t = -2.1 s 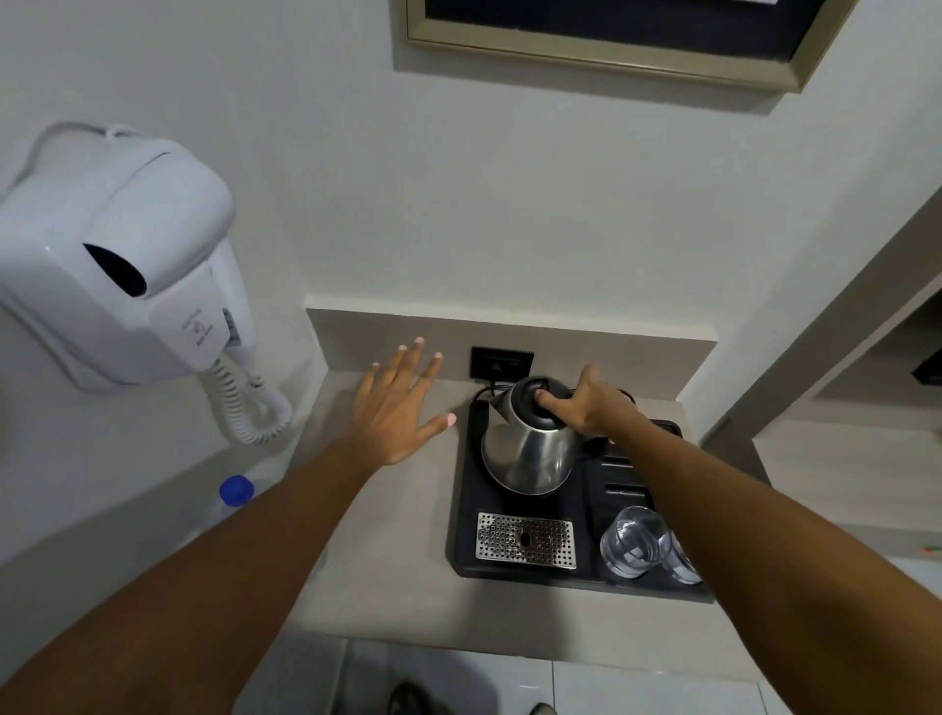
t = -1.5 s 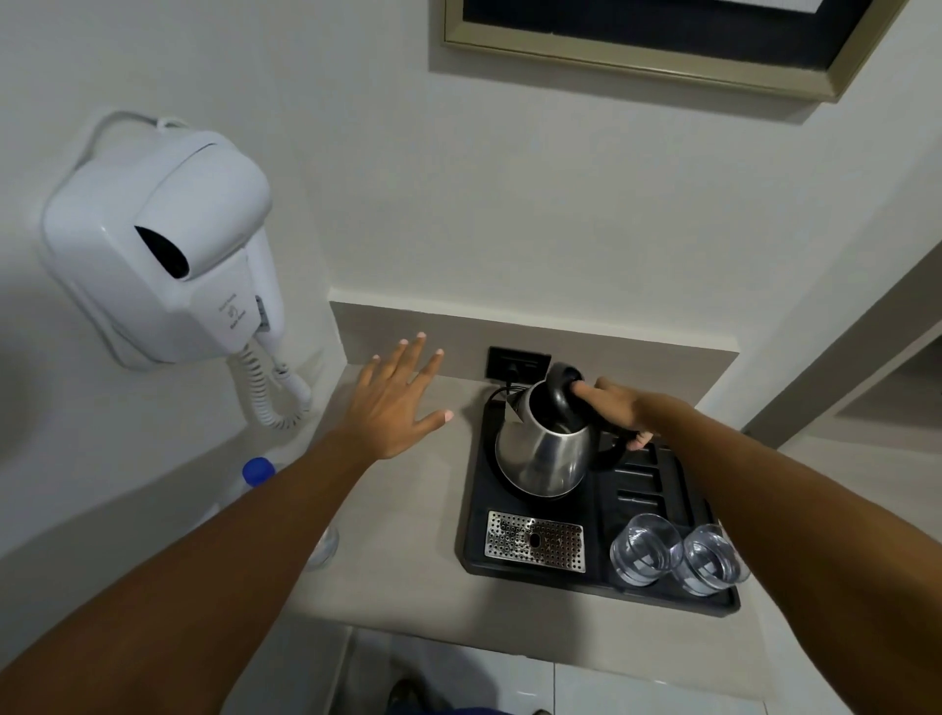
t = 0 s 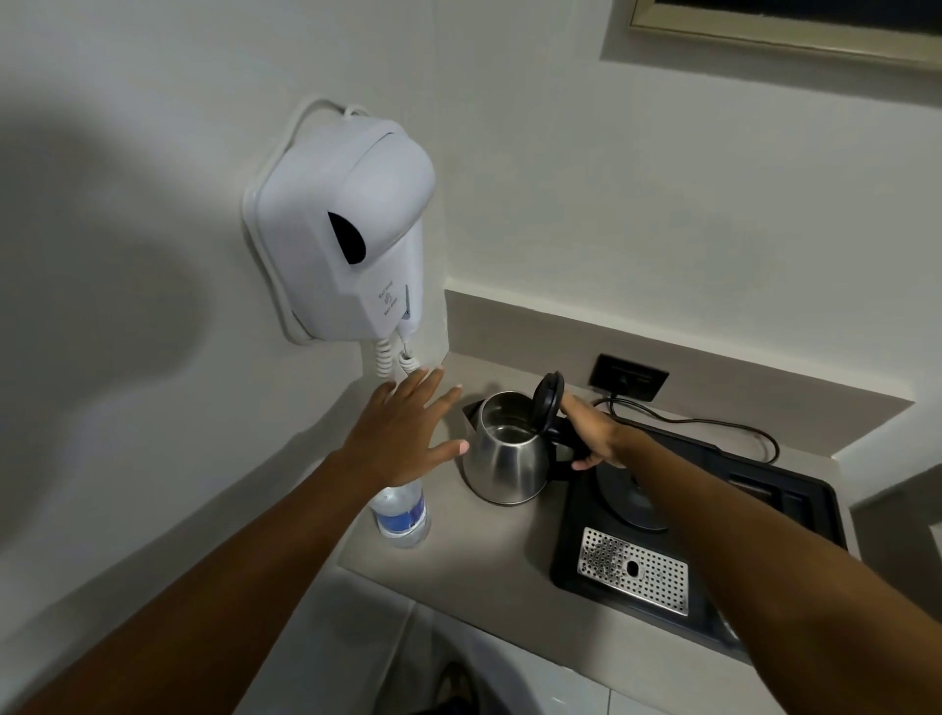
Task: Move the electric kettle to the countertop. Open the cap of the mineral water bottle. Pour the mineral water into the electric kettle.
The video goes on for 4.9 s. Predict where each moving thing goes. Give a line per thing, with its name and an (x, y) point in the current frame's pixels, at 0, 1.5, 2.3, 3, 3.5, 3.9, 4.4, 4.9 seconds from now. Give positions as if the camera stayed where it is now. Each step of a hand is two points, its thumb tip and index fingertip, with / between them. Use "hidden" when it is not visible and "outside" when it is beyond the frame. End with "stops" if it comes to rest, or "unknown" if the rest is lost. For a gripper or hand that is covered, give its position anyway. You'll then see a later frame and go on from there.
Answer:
clear water bottle with blue label: (399, 509) (399, 509) (399, 509) (399, 509) (402, 482) (440, 502) (445, 511) (448, 505)
blue bottle cap: hidden (379, 452) (472, 578) (460, 562) stops
left hand: (465, 442)/(457, 382) (388, 464)/(380, 440) (473, 579)/(475, 559) (405, 521)/(354, 504) (436, 493)/(400, 462) (470, 503)/(454, 465) (477, 509)/(463, 491) (489, 492)/(464, 481)
right hand: (550, 383)/(546, 402) (553, 393)/(548, 406) (554, 396)/(546, 408) (559, 401)/(566, 391) stops

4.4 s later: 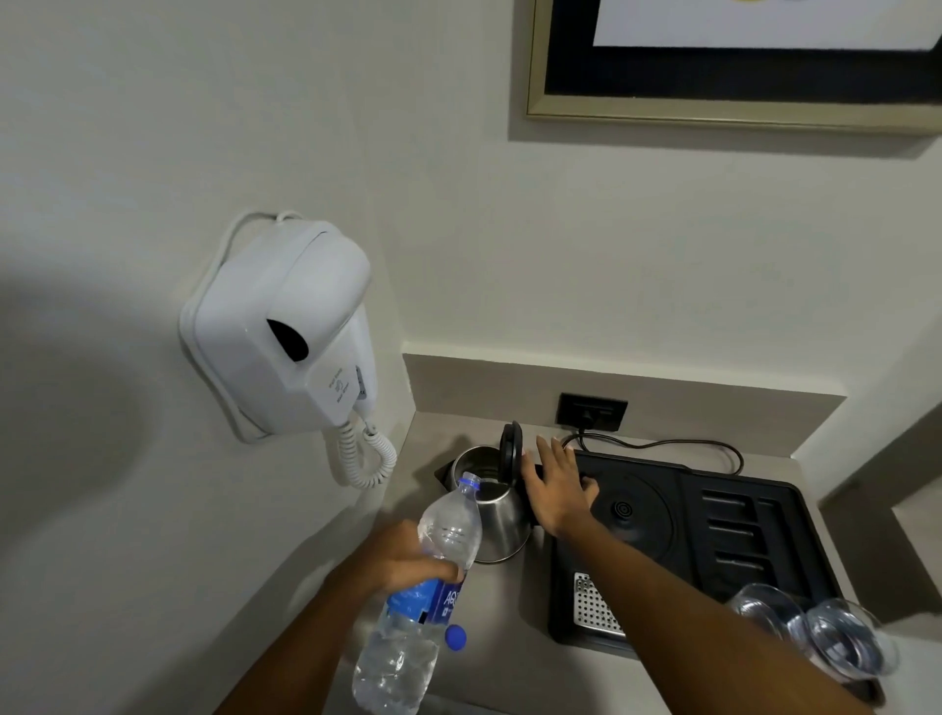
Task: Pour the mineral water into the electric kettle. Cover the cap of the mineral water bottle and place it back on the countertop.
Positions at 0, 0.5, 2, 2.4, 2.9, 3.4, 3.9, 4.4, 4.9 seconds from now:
clear water bottle with blue label: (424, 593) (423, 588) (402, 544) (374, 562) stops
blue bottle cap: (455, 637) (455, 637) (455, 637) (455, 637) (455, 637) (468, 610) (358, 522) stops
left hand: (460, 579)/(444, 560) (469, 560)/(444, 550) (425, 555)/(399, 521) (406, 570)/(367, 535) (473, 687)/(445, 638) (468, 611)/(471, 587) (370, 531)/(353, 512) (402, 520)/(378, 480) (471, 512)/(463, 458)
right hand: (522, 455)/(538, 438) (521, 454)/(537, 438) (521, 450)/(530, 442) (521, 447)/(515, 441) (524, 449)/(519, 445) (524, 448)/(519, 445) (525, 450)/(519, 445) (510, 445)/(512, 447) (475, 466)/(510, 453)

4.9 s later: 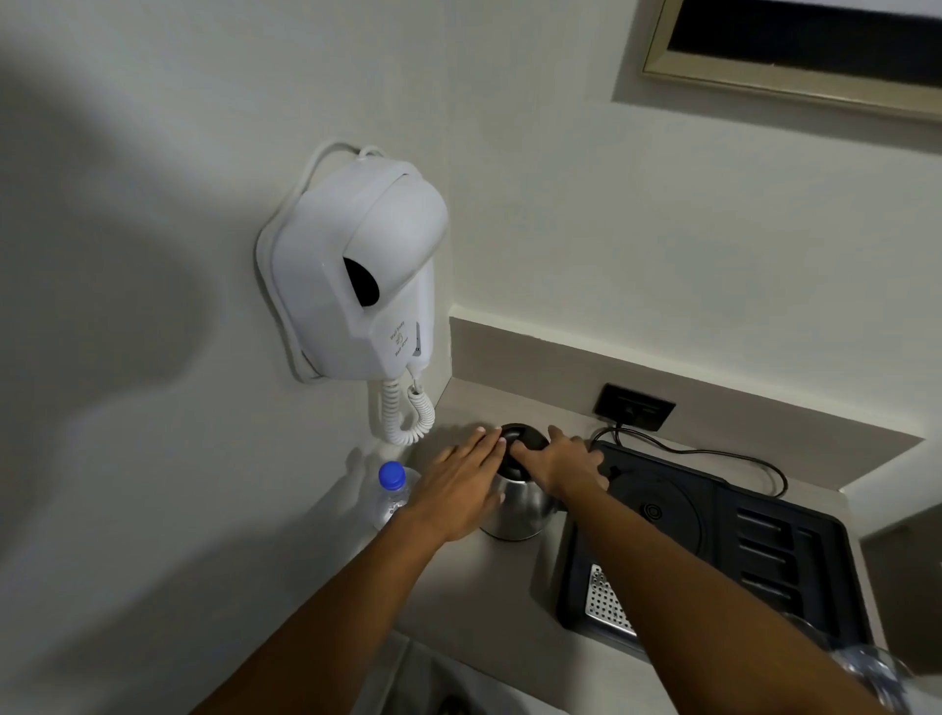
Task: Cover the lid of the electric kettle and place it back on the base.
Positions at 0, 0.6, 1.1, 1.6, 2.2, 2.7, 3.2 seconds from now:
stainless steel electric kettle: (517, 486) (523, 483) (567, 479) (680, 491) (694, 510) (694, 513) (698, 519)
left hand: (504, 487)/(503, 433) (523, 479)/(512, 428) (575, 456)/(564, 407) (680, 483)/(680, 435) (689, 499)/(696, 460) (678, 498)/(697, 465) (681, 515)/(698, 468)
right hand: (513, 442)/(547, 435) (539, 453)/(546, 456) (610, 442)/(600, 438) (737, 459)/(723, 458) (754, 486)/(739, 468) (786, 490)/(756, 486) (782, 481)/(762, 478)

